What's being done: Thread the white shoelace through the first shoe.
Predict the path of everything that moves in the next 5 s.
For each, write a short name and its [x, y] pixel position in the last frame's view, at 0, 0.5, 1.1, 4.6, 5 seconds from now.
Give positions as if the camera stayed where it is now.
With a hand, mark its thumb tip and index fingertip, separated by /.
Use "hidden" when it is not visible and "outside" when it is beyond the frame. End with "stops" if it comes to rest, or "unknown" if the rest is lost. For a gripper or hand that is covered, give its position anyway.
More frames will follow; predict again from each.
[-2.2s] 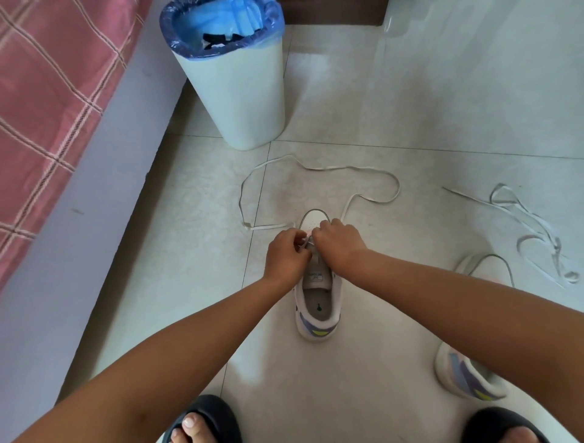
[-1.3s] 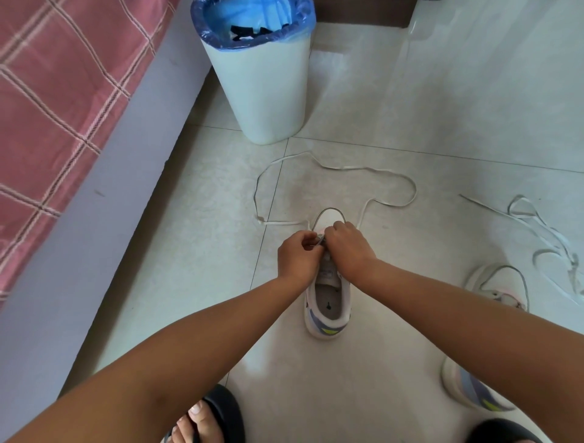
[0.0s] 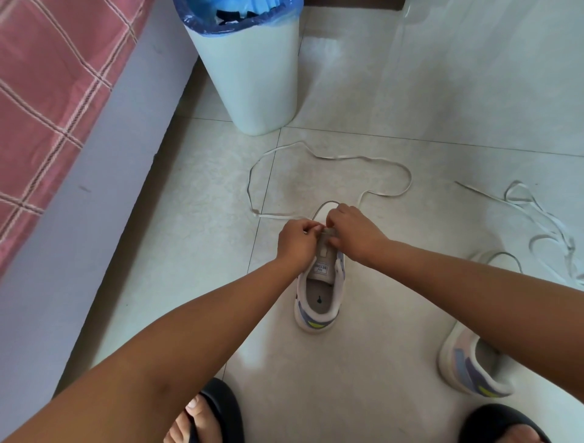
white sneaker with purple trim: [321, 269] [322, 267] [325, 270] [320, 247] [323, 251]
white shoelace: [329, 158] [329, 158] [331, 158] [320, 268] [327, 251]
left hand: [317, 225]/[321, 227] [313, 224]/[316, 224] [314, 228]/[323, 225] [352, 263]/[305, 231] [288, 221]/[291, 230]
right hand: [332, 232]/[329, 220] [332, 223]/[332, 223] [322, 229]/[322, 226] [315, 287]/[317, 319] [337, 277]/[337, 303]

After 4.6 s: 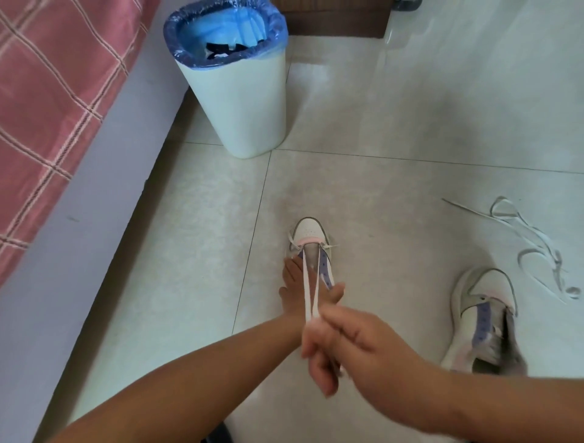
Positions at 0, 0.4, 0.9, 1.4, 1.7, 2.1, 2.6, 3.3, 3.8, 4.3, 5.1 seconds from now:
white shoelace: [310, 297] [317, 277] [308, 273] [300, 261] [295, 258] [319, 267] [331, 258] [333, 266] [318, 273] [318, 277] [323, 277]
left hand: [345, 284]/[297, 252] [280, 243]/[284, 251] [289, 231]/[289, 231] [291, 199]/[292, 202] [287, 196]/[289, 197] [323, 288]/[298, 266] unknown
right hand: [305, 316]/[308, 350] [328, 304]/[329, 331] [319, 299]/[320, 323] [321, 313]/[323, 337] [319, 310]/[321, 336] [321, 296]/[316, 327] [334, 268]/[316, 299] [341, 297]/[334, 330] [333, 293]/[328, 320] [331, 297]/[326, 324] [340, 281]/[332, 307]

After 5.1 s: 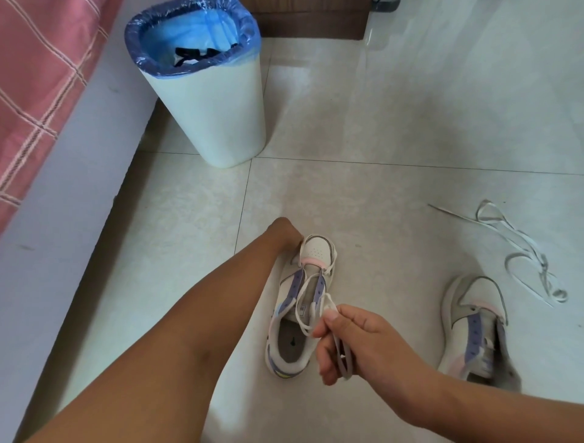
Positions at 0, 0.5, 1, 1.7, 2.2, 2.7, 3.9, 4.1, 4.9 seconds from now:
white sneaker with purple trim: [300, 301] [301, 301] [306, 293] [296, 277] [291, 271] [291, 271] [315, 296] [315, 297] [320, 289]
white shoelace: [308, 297] [305, 301] [315, 286] hidden hidden [324, 334] [328, 301] [328, 301] [336, 300]
left hand: [302, 239]/[294, 243] [316, 239]/[309, 237] [305, 319]/[291, 271] unknown
right hand: [325, 307]/[317, 338] [292, 317]/[306, 330] [308, 294]/[315, 325] unknown

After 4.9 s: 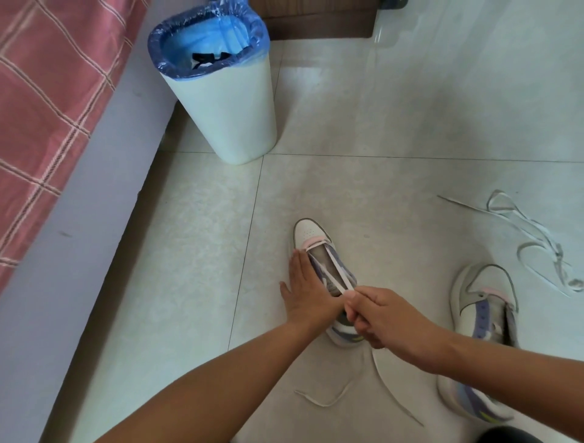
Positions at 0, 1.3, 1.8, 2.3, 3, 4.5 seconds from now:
white sneaker with purple trim: [328, 276] [332, 286] [332, 286] [334, 288] [329, 292] [318, 308]
white shoelace: [339, 279] [326, 255] [310, 261] [299, 288] [292, 289] [251, 287]
left hand: [343, 285]/[299, 248] [227, 284]/[229, 304] [283, 279]/[274, 292] [317, 253]/[309, 266] [288, 260]/[289, 265] [253, 281]/[259, 298]
right hand: [340, 290]/[347, 316] [445, 225]/[455, 232] [346, 250]/[350, 246] [320, 246]/[317, 240] [309, 247]/[312, 246] [260, 273]/[263, 270]

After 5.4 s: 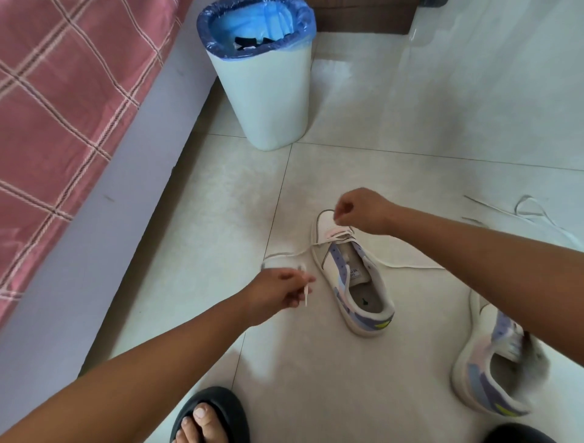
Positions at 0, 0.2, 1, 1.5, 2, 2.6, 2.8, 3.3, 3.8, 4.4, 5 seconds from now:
white sneaker with purple trim: [352, 273] [354, 274] [357, 274] [348, 270] [316, 257] [313, 257] [311, 256] [317, 254] [320, 260] [324, 263] [313, 266]
white shoelace: [306, 250] [321, 244] [319, 239] [300, 247] [358, 282] [361, 297] [358, 299] [328, 263] [335, 277] [336, 276] [329, 236]
left hand: [307, 275]/[311, 280] [312, 249]/[310, 248] [332, 247]/[326, 244] [332, 278]/[319, 277] [305, 266]/[295, 270] [311, 273]/[298, 267] [308, 271]/[296, 267] [309, 239]/[291, 233] [309, 265]/[292, 261] [315, 269]/[300, 270] [302, 273]/[288, 280]
right hand: [337, 226]/[334, 224] [346, 250]/[343, 251] [335, 248]/[335, 248] [344, 248]/[340, 243] [492, 375]/[476, 339] [309, 252]/[313, 233] [321, 265]/[320, 262] [348, 296]/[357, 297] [375, 330]/[386, 333] [337, 240]/[338, 236] [381, 225]/[377, 219]

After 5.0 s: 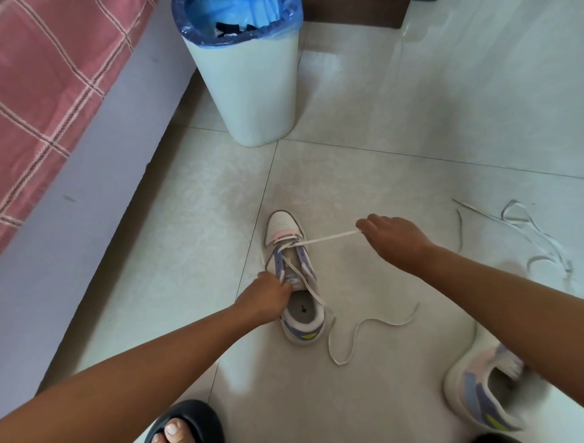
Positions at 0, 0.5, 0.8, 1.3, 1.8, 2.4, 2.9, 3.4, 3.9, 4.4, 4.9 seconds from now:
white sneaker with purple trim: [295, 277] [268, 277] [261, 275] [261, 275] [267, 279] [270, 279] [269, 280] [270, 279] [277, 275] [288, 267] [293, 264]
white shoelace: [315, 240] [341, 226] [342, 229] [299, 254] [292, 255] [292, 230] [296, 230] [297, 230] [299, 238] [276, 253] [280, 276]
left hand: [285, 279]/[271, 286] [255, 280]/[243, 290] [244, 280]/[233, 290] [258, 251]/[243, 247] [268, 250]/[269, 255] [269, 249]/[271, 251] [269, 248]/[271, 250] [268, 246]/[269, 245] [265, 240]/[268, 246] [237, 264]/[240, 268] [154, 393]/[145, 404]
right hand: [368, 230]/[365, 222] [478, 189]/[461, 189] [498, 203]/[490, 200] [385, 269]/[382, 269] [280, 242]/[288, 232] [276, 241]/[284, 233] [279, 241]/[287, 236] [271, 243]/[283, 243] [282, 271]/[298, 262] [299, 265]/[315, 258] [302, 257]/[318, 253]

